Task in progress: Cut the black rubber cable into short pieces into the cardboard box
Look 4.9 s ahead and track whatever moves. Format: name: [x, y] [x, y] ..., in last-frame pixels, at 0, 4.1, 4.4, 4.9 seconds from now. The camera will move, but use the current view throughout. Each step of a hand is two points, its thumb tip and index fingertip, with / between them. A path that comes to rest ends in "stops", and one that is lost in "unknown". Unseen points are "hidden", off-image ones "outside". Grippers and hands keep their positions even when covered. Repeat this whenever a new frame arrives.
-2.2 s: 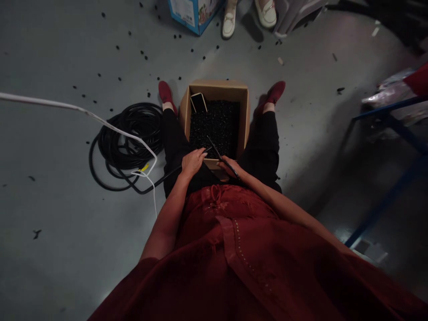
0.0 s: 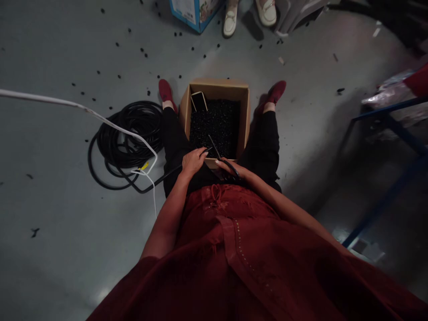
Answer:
black scissors: [221, 159] [227, 160] [231, 157] [226, 159]
right hand: [214, 163]/[217, 168] [221, 163]/[225, 167] [228, 158]/[226, 164] [218, 163]/[222, 167]

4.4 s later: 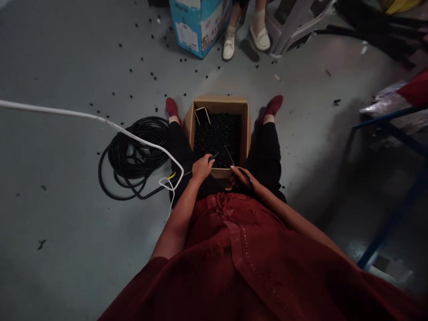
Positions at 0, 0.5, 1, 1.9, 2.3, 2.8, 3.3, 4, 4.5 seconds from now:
right hand: [231, 167]/[230, 173] [222, 173]/[226, 176] [221, 171]/[224, 176] [225, 174]/[227, 177] [225, 174]/[225, 177] [219, 172]/[225, 177] unknown

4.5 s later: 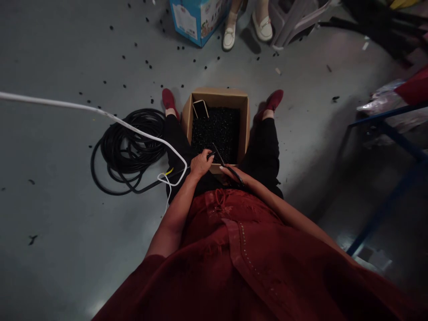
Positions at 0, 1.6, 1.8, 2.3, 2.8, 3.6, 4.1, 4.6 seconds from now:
black scissors: [225, 166] [228, 166] [231, 163] [230, 156] [231, 158] [232, 162] stops
left hand: [212, 156]/[211, 152] [213, 160]/[212, 156] [213, 160]/[211, 155] [220, 166]/[221, 152] [220, 163]/[221, 155] [217, 158]/[217, 152] stops
right hand: [218, 169]/[220, 172] [220, 166]/[224, 172] [223, 164]/[226, 168] [220, 158]/[226, 156] unknown

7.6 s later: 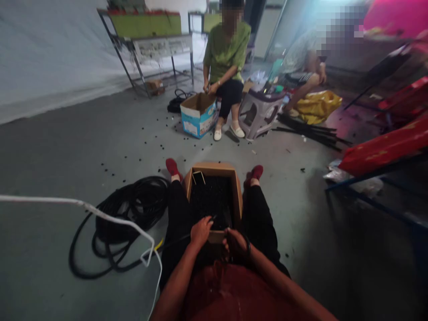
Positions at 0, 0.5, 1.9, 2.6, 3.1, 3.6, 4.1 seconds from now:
coiled black rubber cable: [127, 221] [133, 211] stops
right hand: [225, 223]/[223, 235] [220, 234]/[222, 231] [222, 235]/[222, 235] [225, 227]/[224, 234] [221, 231]/[223, 236] unknown

